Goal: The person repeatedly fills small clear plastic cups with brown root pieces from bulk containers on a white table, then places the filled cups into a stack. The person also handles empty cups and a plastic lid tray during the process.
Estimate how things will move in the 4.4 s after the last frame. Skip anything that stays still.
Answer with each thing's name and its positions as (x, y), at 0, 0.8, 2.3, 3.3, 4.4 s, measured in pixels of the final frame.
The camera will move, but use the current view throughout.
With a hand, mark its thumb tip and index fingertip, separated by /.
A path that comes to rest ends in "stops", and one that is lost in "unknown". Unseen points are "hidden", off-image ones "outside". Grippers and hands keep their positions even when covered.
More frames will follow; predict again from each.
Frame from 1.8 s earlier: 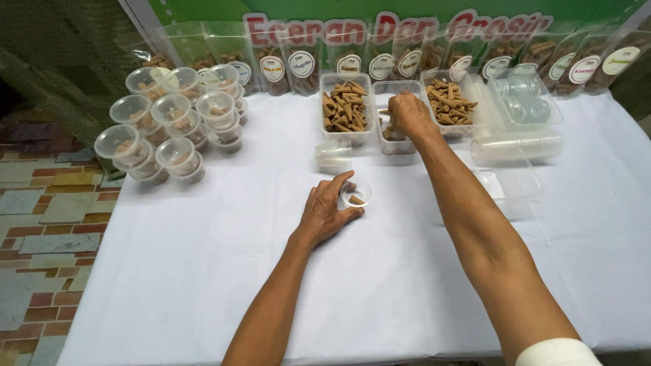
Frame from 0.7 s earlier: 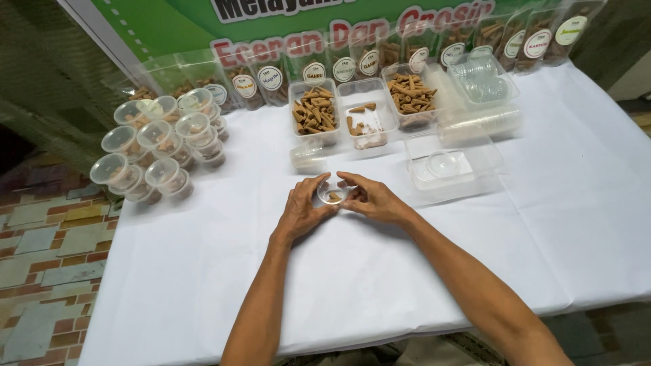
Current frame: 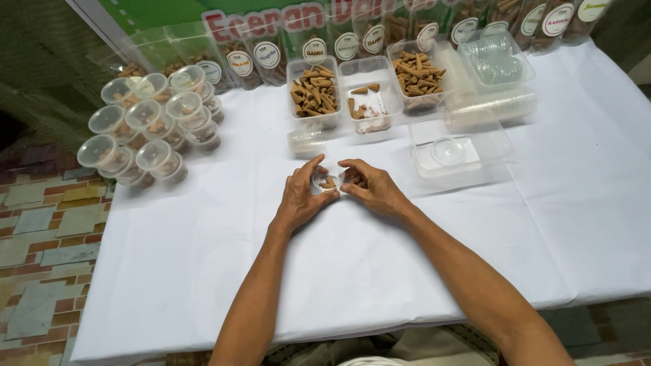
brown cone-shaped piece: (359, 91) (358, 92) (327, 179) hidden hidden
right hand: (344, 188)/(339, 163) (369, 97)/(364, 85) (337, 177)/(328, 178) (347, 192)/(341, 162) (345, 194)/(343, 163)

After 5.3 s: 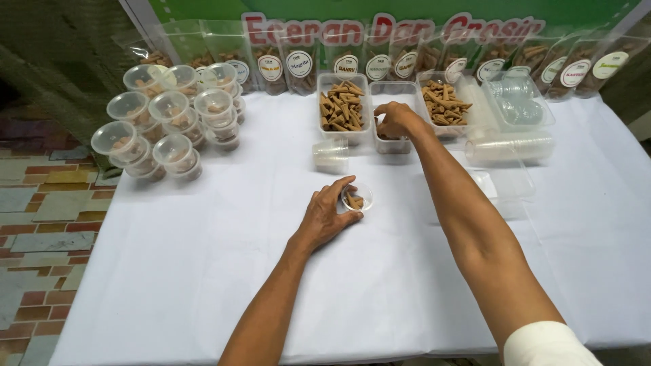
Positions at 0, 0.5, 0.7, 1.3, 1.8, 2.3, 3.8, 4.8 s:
brown cone-shaped piece: hidden hidden hidden hidden (379, 128) hidden (354, 193) hidden
right hand: (381, 131)/(373, 118) (377, 131)/(378, 118) (377, 137)/(375, 129) (380, 132)/(376, 128) (380, 139)/(377, 135) (382, 141)/(378, 138) (358, 190)/(356, 186) (368, 209)/(369, 176)

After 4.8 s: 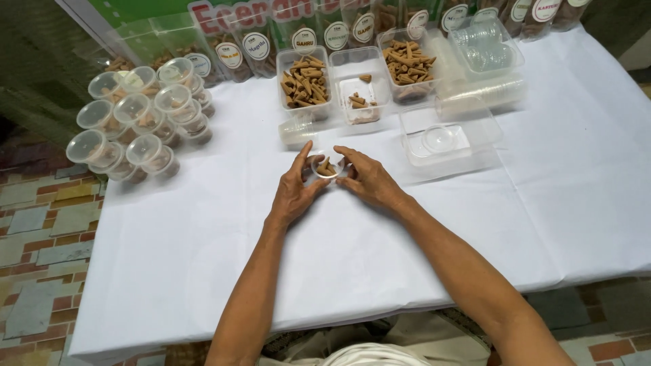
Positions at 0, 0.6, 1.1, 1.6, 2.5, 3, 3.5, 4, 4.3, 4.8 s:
round clear plastic lid: (438, 139) (438, 139) (441, 139) (444, 141) (324, 162) (328, 170) (329, 172) (327, 171) (330, 173) (331, 175)
left hand: (329, 182)/(312, 142) (334, 188)/(323, 151) (334, 189)/(323, 152) (335, 188)/(323, 152) (312, 160)/(316, 157) (319, 168)/(319, 167) (320, 166)/(320, 167) (317, 165)/(318, 163) (320, 169)/(319, 167) (326, 171)/(324, 167)
right hand: (338, 181)/(334, 148) (360, 162)/(353, 136) (442, 147)/(452, 125) (443, 140)/(450, 127) (332, 168)/(332, 162) (340, 173)/(344, 171) (338, 167)/(336, 165) (340, 163)/(338, 162) (340, 168)/(338, 166) (339, 167)/(336, 168)

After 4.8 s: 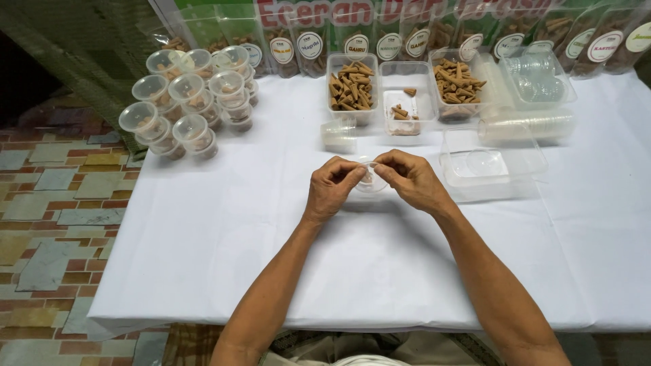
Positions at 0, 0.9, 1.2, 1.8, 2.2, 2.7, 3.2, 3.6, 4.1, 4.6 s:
small clear plastic cup: (368, 180) (368, 180) (368, 180) (368, 180) (368, 180) (368, 180) (368, 180) (368, 180) (361, 172) (352, 156)
round clear plastic lid: (370, 175) (370, 173) (386, 149) (366, 163) (365, 157) (368, 155) (366, 148) (363, 148) (390, 137) (368, 153)
left hand: (366, 170)/(365, 166) (364, 169)/(362, 167) (361, 170)/(348, 146) (349, 157)/(351, 157) (353, 157)/(355, 157) (356, 154)/(359, 148) (351, 145)/(354, 141) (352, 144)/(355, 138) (378, 181)/(357, 137) (372, 167)/(349, 132)
right hand: (379, 169)/(376, 169) (382, 167)/(378, 166) (403, 143)/(401, 143) (380, 162)/(377, 150) (379, 165)/(380, 157) (381, 154)/(379, 145) (383, 148)/(381, 143) (379, 151)/(378, 141) (406, 137)/(406, 136) (377, 160)/(377, 140)

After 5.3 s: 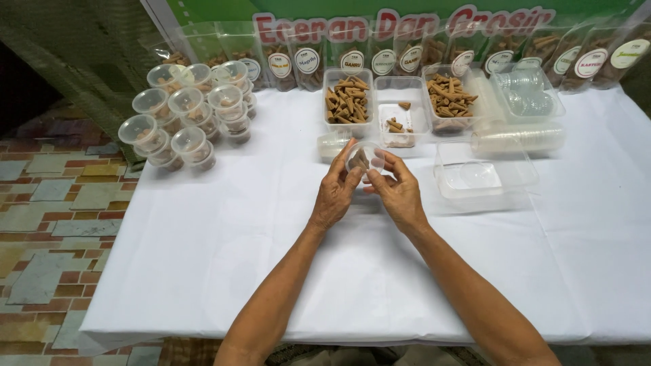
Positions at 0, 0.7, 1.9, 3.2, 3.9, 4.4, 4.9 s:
right hand: (371, 170)/(378, 149) (379, 166)/(376, 149) (381, 164)/(375, 148) (376, 165)/(379, 152) (370, 170)/(380, 153) (377, 165)/(375, 145) (386, 161)/(379, 154)

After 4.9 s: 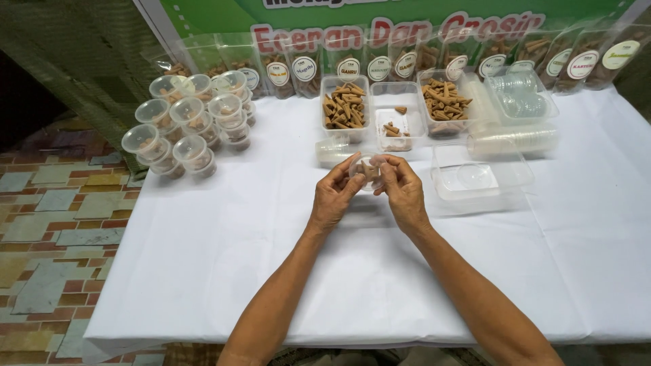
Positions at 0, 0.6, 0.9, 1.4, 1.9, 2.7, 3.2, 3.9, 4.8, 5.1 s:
small clear plastic cup: (367, 173) (364, 175) (371, 181) (362, 187) (355, 189) (187, 141) (179, 143) (181, 136) stops
round clear plastic lid: (366, 171) (364, 172) (371, 178) (362, 184) (355, 185) (185, 137) (177, 139) (179, 132) stops
left hand: (364, 177)/(357, 153) (357, 170)/(353, 152) (373, 193)/(360, 154) (366, 207)/(355, 163) (357, 205)/(343, 188) (182, 162)/(162, 152) (172, 160)/(155, 152) (163, 168)/(150, 156) (360, 186)/(360, 182) (361, 192)/(360, 189)
right hand: (383, 165)/(377, 158) (375, 170)/(375, 157) (382, 168)/(375, 168) (366, 203)/(372, 177) (359, 205)/(363, 187) (184, 160)/(186, 142) (180, 158)/(181, 142) (205, 169)/(205, 145) (385, 189)/(386, 175) (381, 195)/(380, 186)

